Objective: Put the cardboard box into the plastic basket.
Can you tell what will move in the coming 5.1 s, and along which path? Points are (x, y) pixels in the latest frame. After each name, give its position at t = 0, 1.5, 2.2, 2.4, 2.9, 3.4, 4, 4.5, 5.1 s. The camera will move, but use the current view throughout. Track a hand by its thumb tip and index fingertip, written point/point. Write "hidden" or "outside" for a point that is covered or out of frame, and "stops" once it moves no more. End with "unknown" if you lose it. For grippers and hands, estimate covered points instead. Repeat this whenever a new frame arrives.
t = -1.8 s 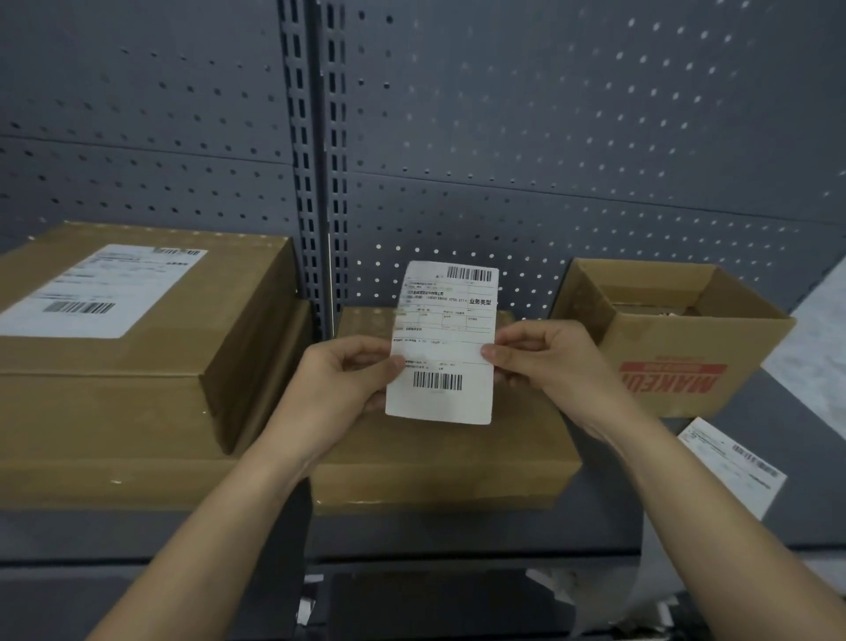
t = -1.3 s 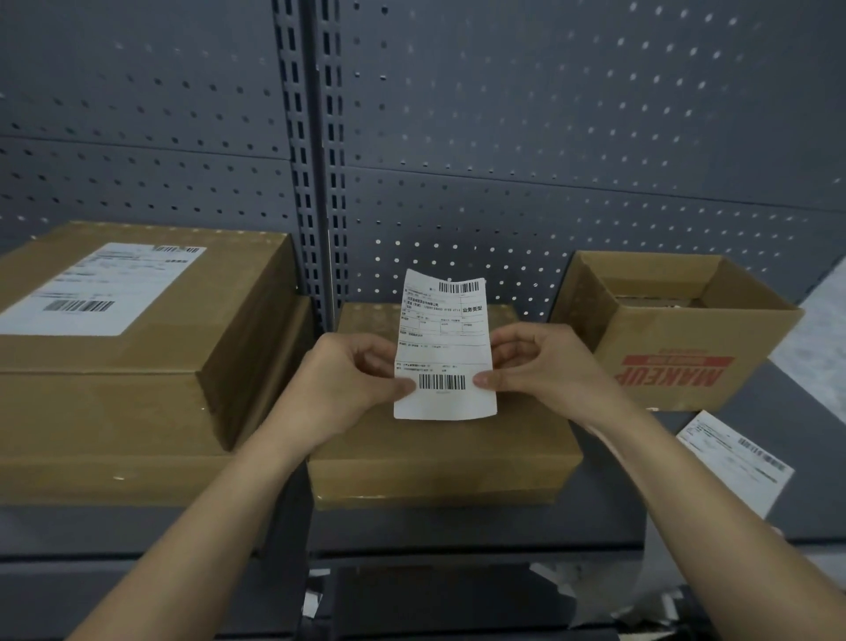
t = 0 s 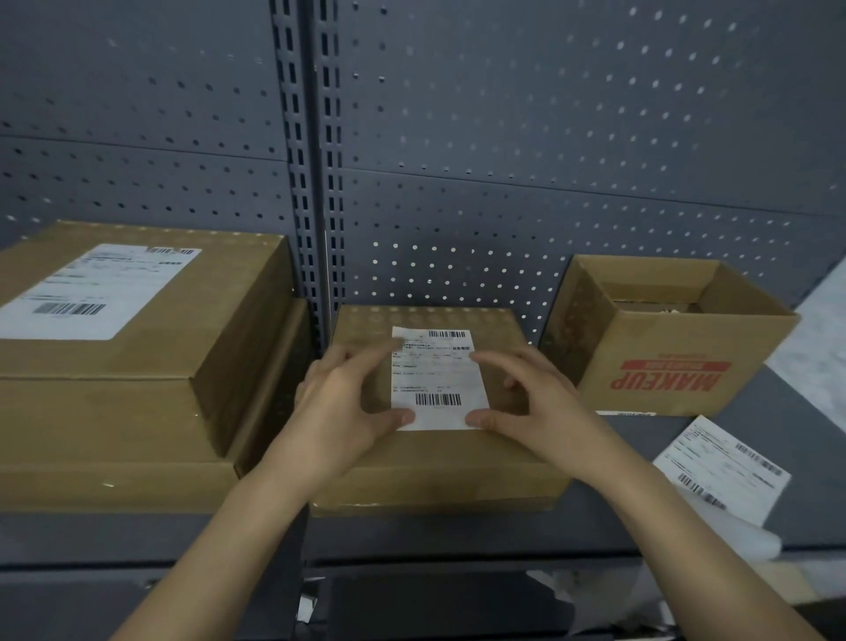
left hand: (411, 415)/(399, 337) (421, 342)/(414, 314) (413, 364)/(400, 322) (416, 364)/(410, 321) (414, 362)/(413, 328) (416, 380)/(416, 340) (415, 392)/(415, 347) (413, 386)/(404, 341) (399, 389)/(334, 353)
right hand: (467, 418)/(466, 350) (440, 328)/(444, 334) (434, 379)/(424, 340) (436, 368)/(437, 324) (440, 360)/(438, 328) (433, 386)/(426, 350) (438, 400)/(423, 365) (445, 391)/(440, 353) (506, 384)/(510, 377)

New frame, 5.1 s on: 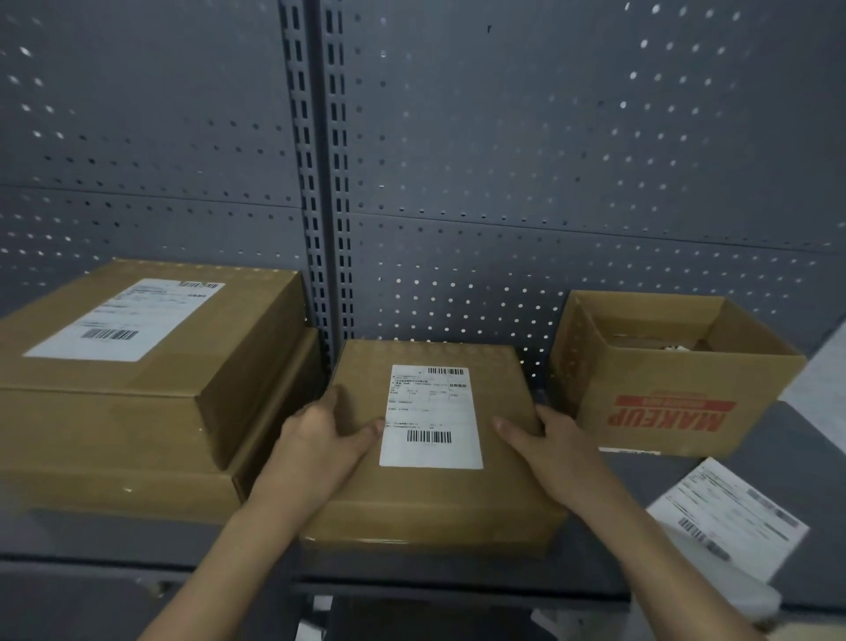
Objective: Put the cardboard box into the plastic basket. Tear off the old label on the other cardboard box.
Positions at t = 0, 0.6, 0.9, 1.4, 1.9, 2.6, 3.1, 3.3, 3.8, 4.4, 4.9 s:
white shipping label: (431, 415) (439, 438) (462, 484) outside outside outside outside outside outside outside hidden
flat taped cardboard box: (431, 441) (438, 466) (453, 512) outside outside outside outside outside outside outside hidden
left hand: (388, 415)/(334, 379) (377, 451)/(353, 423) (374, 483)/(364, 439) outside/(681, 598) outside outside outside outside outside outside (397, 525)/(372, 456)
right hand: (493, 415)/(502, 409) (515, 446)/(517, 433) (553, 520)/(556, 504) outside outside outside outside outside outside outside (484, 487)/(485, 429)

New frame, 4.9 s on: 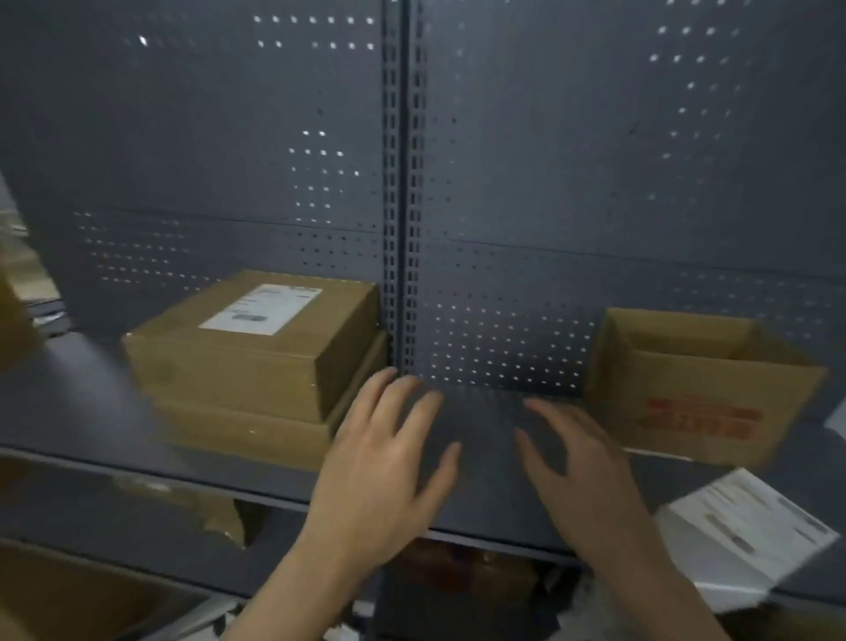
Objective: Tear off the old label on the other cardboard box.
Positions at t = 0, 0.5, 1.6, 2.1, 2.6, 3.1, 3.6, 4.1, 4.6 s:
cardboard box with old label: (258, 341) (258, 341) (442, 360) (496, 425) stops
left hand: (453, 441)/(435, 401) (194, 330)/(176, 313) (388, 351)/(348, 323) (447, 426)/(405, 398) (459, 373)/(443, 359) (461, 373)/(450, 368) (461, 373)/(451, 367) stops
right hand: (516, 429)/(519, 394) (307, 319)/(339, 306) (516, 344)/(504, 326) (568, 418)/(556, 394) (525, 357)/(519, 357) (514, 355)/(506, 364) stops

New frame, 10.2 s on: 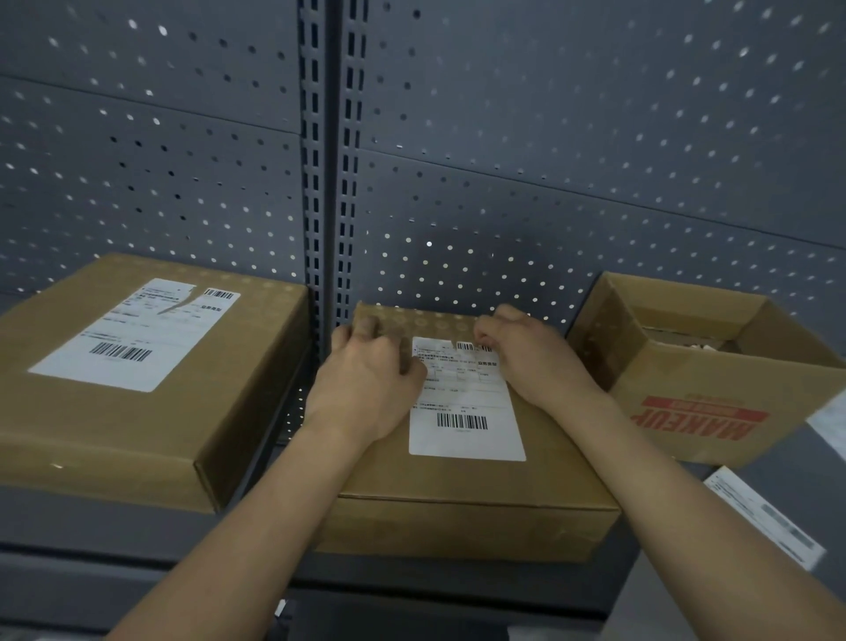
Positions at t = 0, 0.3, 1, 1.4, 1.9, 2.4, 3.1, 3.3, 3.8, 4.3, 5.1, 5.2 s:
torn strip of old label: hidden hidden hidden hidden hidden (494, 349) (497, 355) (501, 361) (523, 370) (508, 396) (518, 400) (519, 402)
right hand: (489, 339)/(481, 349) (492, 343)/(481, 351) (480, 341)/(478, 343) (496, 339)/(487, 346) (491, 341)/(478, 334) (496, 336)/(490, 344) (500, 348)/(496, 358) (506, 350)/(501, 360) (513, 376)/(502, 324) (511, 387)/(504, 390) (528, 392)/(500, 352) (529, 396)/(497, 394)

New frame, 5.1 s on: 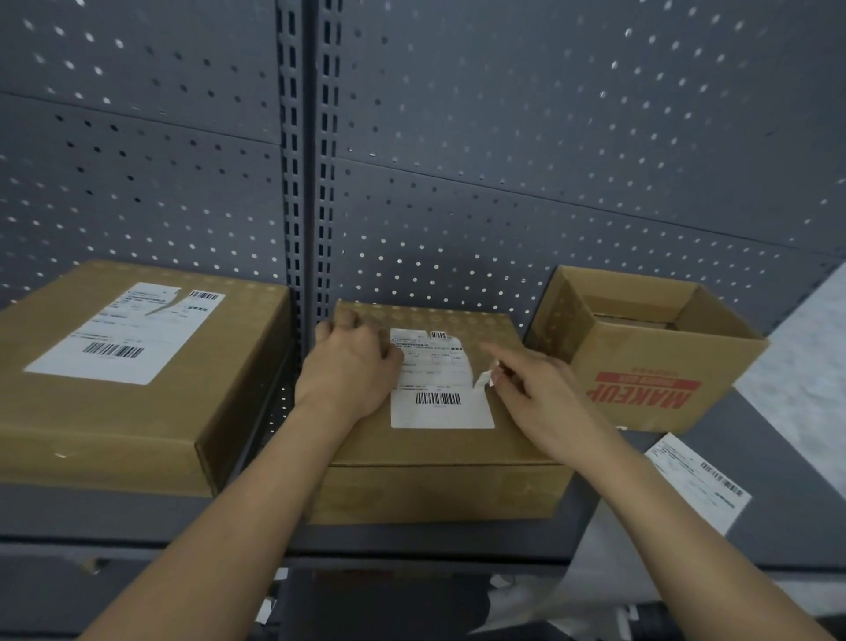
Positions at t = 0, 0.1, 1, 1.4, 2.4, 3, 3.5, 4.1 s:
torn strip of old label: (486, 378) (488, 380) (493, 385) (495, 362) (489, 398) (486, 404) hidden hidden
right hand: (495, 371)/(469, 337) (496, 374)/(469, 374) (476, 386)/(476, 395) (484, 371)/(474, 362) (477, 433)/(475, 418) (486, 430)/(495, 444) (485, 421)/(476, 421) (477, 419)/(485, 424)

